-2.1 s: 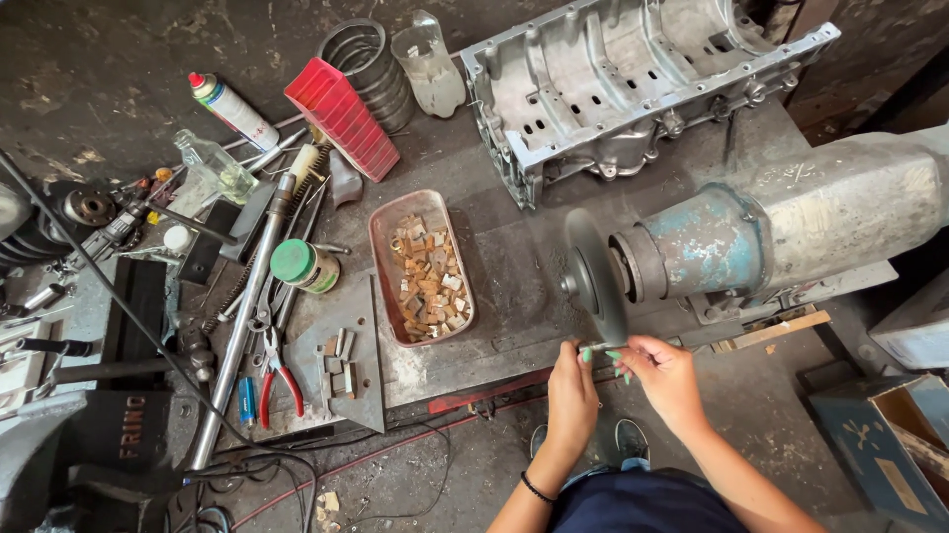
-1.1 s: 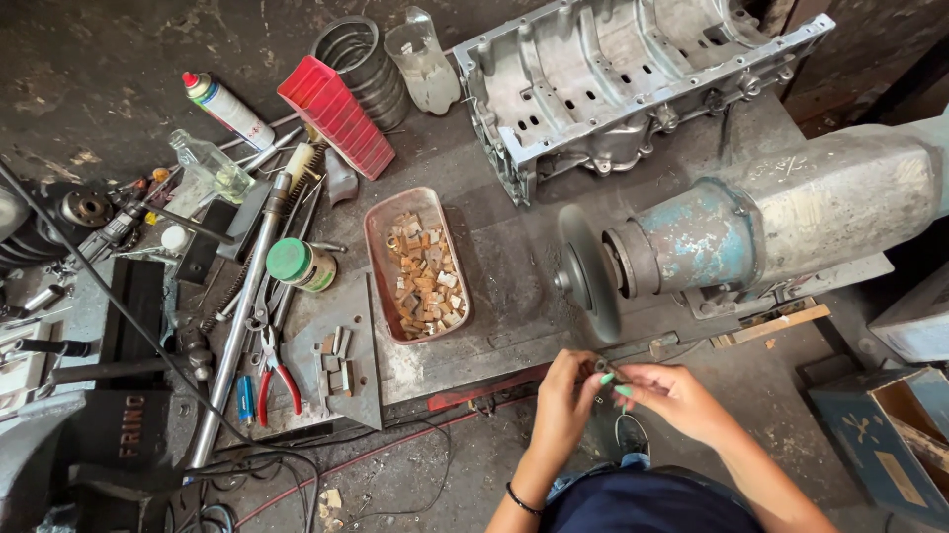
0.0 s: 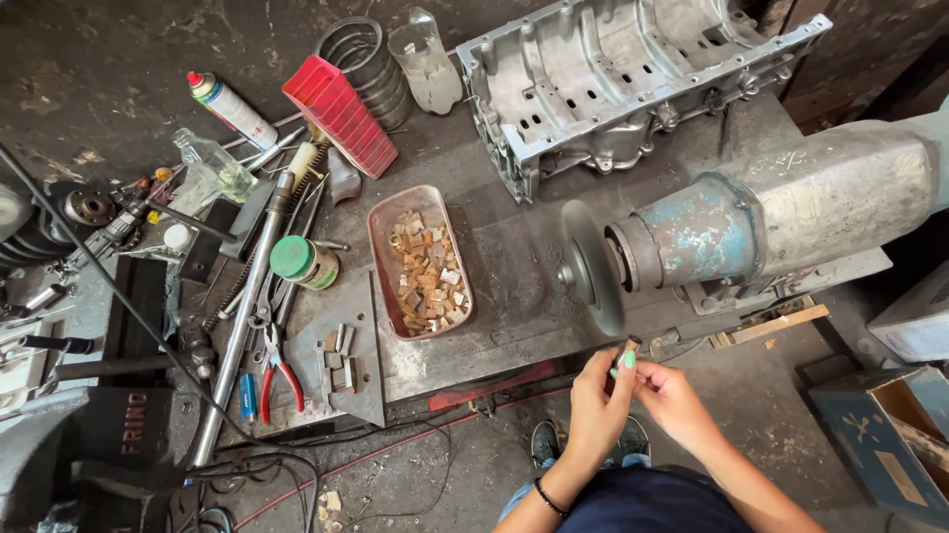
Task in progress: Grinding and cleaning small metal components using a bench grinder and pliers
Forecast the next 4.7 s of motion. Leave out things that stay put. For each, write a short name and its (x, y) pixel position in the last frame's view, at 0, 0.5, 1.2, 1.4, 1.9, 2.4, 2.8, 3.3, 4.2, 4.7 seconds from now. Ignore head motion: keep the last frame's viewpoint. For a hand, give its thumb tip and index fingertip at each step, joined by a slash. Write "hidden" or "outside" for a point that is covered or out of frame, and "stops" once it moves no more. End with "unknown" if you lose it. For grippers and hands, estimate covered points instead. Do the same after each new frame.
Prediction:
small steel tube: (629, 351) (604, 337) (602, 337) (601, 339) (595, 342) (604, 340) (600, 337) (584, 355) (616, 367) (608, 344)
left hand: (630, 360)/(633, 351) (629, 361)/(612, 362) (611, 360)/(607, 359) (610, 366)/(607, 364) (601, 369)/(598, 369) (612, 364)/(605, 366) (602, 367)/(602, 358) (588, 384)/(590, 366) (610, 383)/(614, 361) (579, 340)/(592, 364)
right hand: (625, 375)/(610, 372) (598, 349)/(591, 352) (592, 348)/(588, 349) (590, 352)/(584, 355) (584, 359)/(577, 355) (595, 348)/(597, 369) (589, 341)/(587, 350) (569, 375)/(563, 377) (640, 374)/(634, 355) (608, 356)/(604, 354)

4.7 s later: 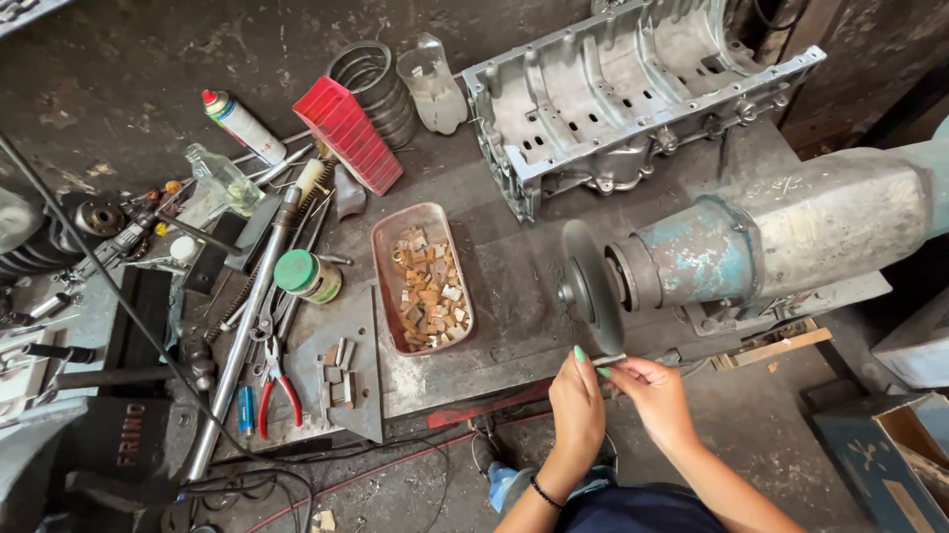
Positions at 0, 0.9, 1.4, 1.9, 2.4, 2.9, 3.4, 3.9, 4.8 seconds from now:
small steel tube: (608, 360) (604, 356) (585, 366) (623, 406) (618, 382) (597, 370) (597, 368) (593, 377) (611, 376)
left hand: (578, 355)/(592, 380) (572, 350)/(589, 376) (559, 368)/(574, 380) (606, 403)/(613, 395) (592, 387)/(618, 382) (571, 382)/(590, 381) (569, 376)/(591, 381) (565, 368)/(590, 380) (603, 386)/(603, 374)
right hand: (608, 373)/(604, 371) (602, 367)/(599, 368) (598, 387)/(592, 375) (642, 412)/(625, 417) (628, 399)/(620, 383) (599, 379)/(589, 365) (593, 383)/(586, 369) (584, 401)/(570, 386) (630, 387)/(623, 369)

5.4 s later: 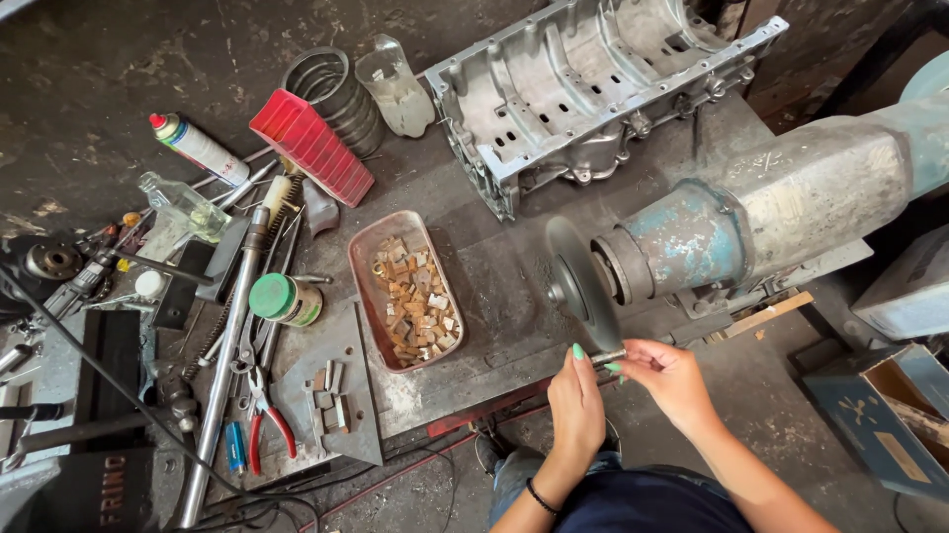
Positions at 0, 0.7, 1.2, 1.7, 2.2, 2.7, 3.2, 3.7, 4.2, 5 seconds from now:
left hand: (575, 354)/(589, 380) (578, 349)/(595, 378) (572, 351)/(591, 381) (564, 358)/(585, 387) (567, 359)/(594, 388) (574, 346)/(607, 377) (558, 358)/(589, 393) (581, 365)/(592, 383) (584, 358)/(595, 373) (595, 381)/(594, 366)
right hand: (619, 367)/(615, 346) (614, 357)/(612, 362) (611, 360)/(609, 364) (603, 366)/(601, 370) (602, 369)/(596, 370) (609, 360)/(605, 363) (593, 373)/(588, 372) (601, 372)/(595, 365) (611, 364)/(606, 365) (623, 374)/(621, 353)

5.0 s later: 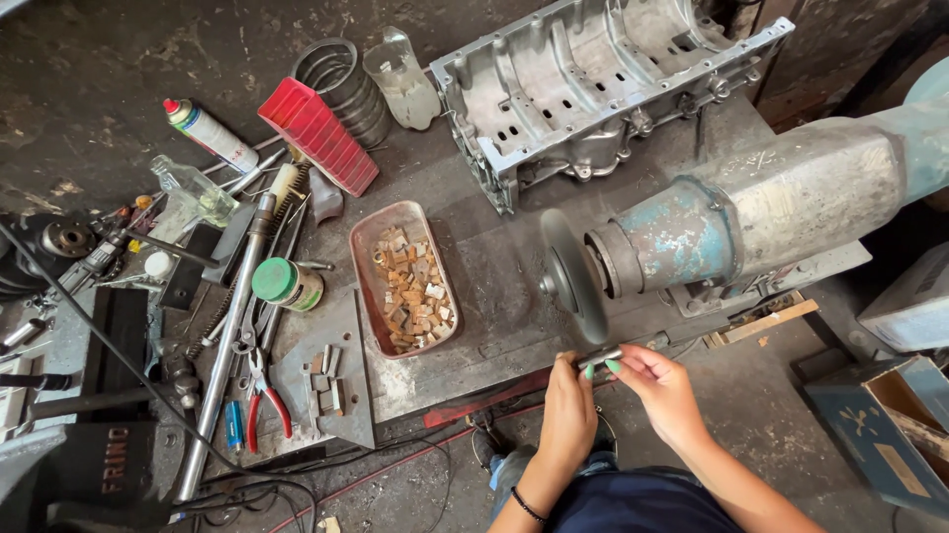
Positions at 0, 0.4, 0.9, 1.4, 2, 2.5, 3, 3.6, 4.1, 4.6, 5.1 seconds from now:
small steel tube: (599, 357) (600, 356) (594, 351) (612, 350) (595, 366) (608, 372) (609, 359) (607, 365) (594, 376) (452, 416) (314, 334)
left hand: (583, 374)/(584, 360) (604, 374)/(603, 368) (600, 367)/(594, 379) (616, 373)/(611, 383) (603, 380)/(605, 393) (607, 382)/(598, 369) (617, 374)/(618, 370) (612, 364)/(620, 357) (602, 380)/(604, 368) (440, 430)/(432, 412) (275, 461)/(282, 446)
right hand: (614, 370)/(613, 349) (606, 368)/(604, 349) (597, 365)/(597, 348) (611, 367)/(610, 356) (606, 371)/(597, 362) (626, 385)/(615, 368) (622, 378)/(609, 362) (613, 367)/(600, 358) (617, 397)/(606, 378) (474, 419)/(463, 405) (306, 339)/(308, 325)

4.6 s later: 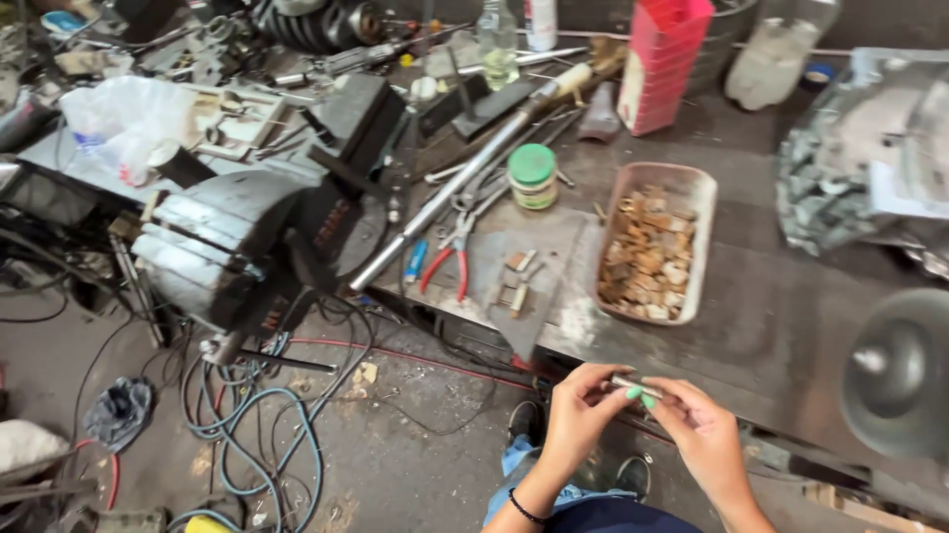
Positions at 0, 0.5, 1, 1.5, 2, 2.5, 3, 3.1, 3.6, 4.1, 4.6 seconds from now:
small steel tube: (635, 386) (541, 230) (528, 225) stops
red-handled pliers: (454, 249) (454, 249) (454, 249) (454, 249) (454, 249) (458, 242) (573, 350) (601, 372) (616, 425) (636, 377) (645, 365)
left hand: (634, 393)/(630, 372) (462, 311)/(470, 303) (447, 298)/(456, 294) (479, 293)/(491, 292) (427, 280)/(428, 260) (425, 257)/(432, 262) (531, 331)/(545, 336) (552, 347)/(567, 348) (640, 266)/(653, 244) (642, 260)/(647, 256) (644, 247)/(648, 238)
right hand: (651, 403)/(646, 384) (535, 231)/(540, 219) (517, 230)/(527, 216) (646, 264)/(657, 243) (540, 267)/(541, 249) (480, 295)/(483, 271) (543, 337)/(540, 316) (578, 360)/(558, 409) (591, 411)/(582, 390) (609, 391)/(629, 353) (626, 378)/(640, 350)

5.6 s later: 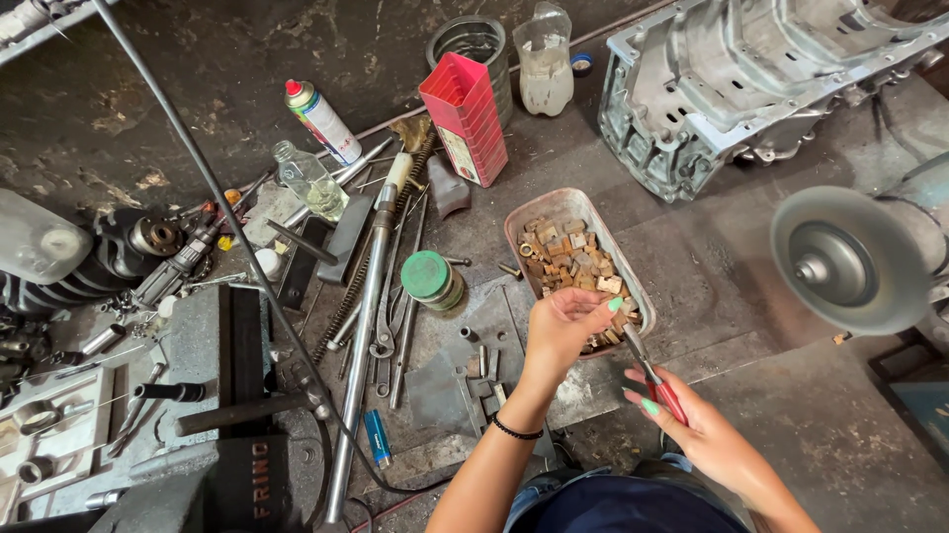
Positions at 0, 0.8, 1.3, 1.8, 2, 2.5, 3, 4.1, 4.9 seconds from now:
red-handled pliers: (652, 379) (667, 394) (768, 426) (845, 409) (844, 401) (803, 382) (807, 364) (810, 378) (797, 386)
small rusty metal piece: (618, 312) (643, 321) (749, 369) (849, 348) (866, 348) (864, 336) (883, 321) (872, 338) (854, 344)
left hand: (615, 308)/(602, 305) (656, 335)/(639, 326) (799, 435)/(792, 439) (933, 442)/(880, 426) (900, 434)/(886, 429) (822, 406)/(798, 405) (823, 398)/(797, 398) (809, 417)/(778, 408) (793, 422)/(758, 408)
right hand: (651, 408)/(640, 367) (664, 406)/(652, 415) (733, 480)/(749, 434) (780, 450)/(778, 433) (769, 436)/(784, 412) (732, 404)/(735, 389) (741, 391)/(747, 393) (735, 402)/(742, 409) (724, 408)/(734, 425)

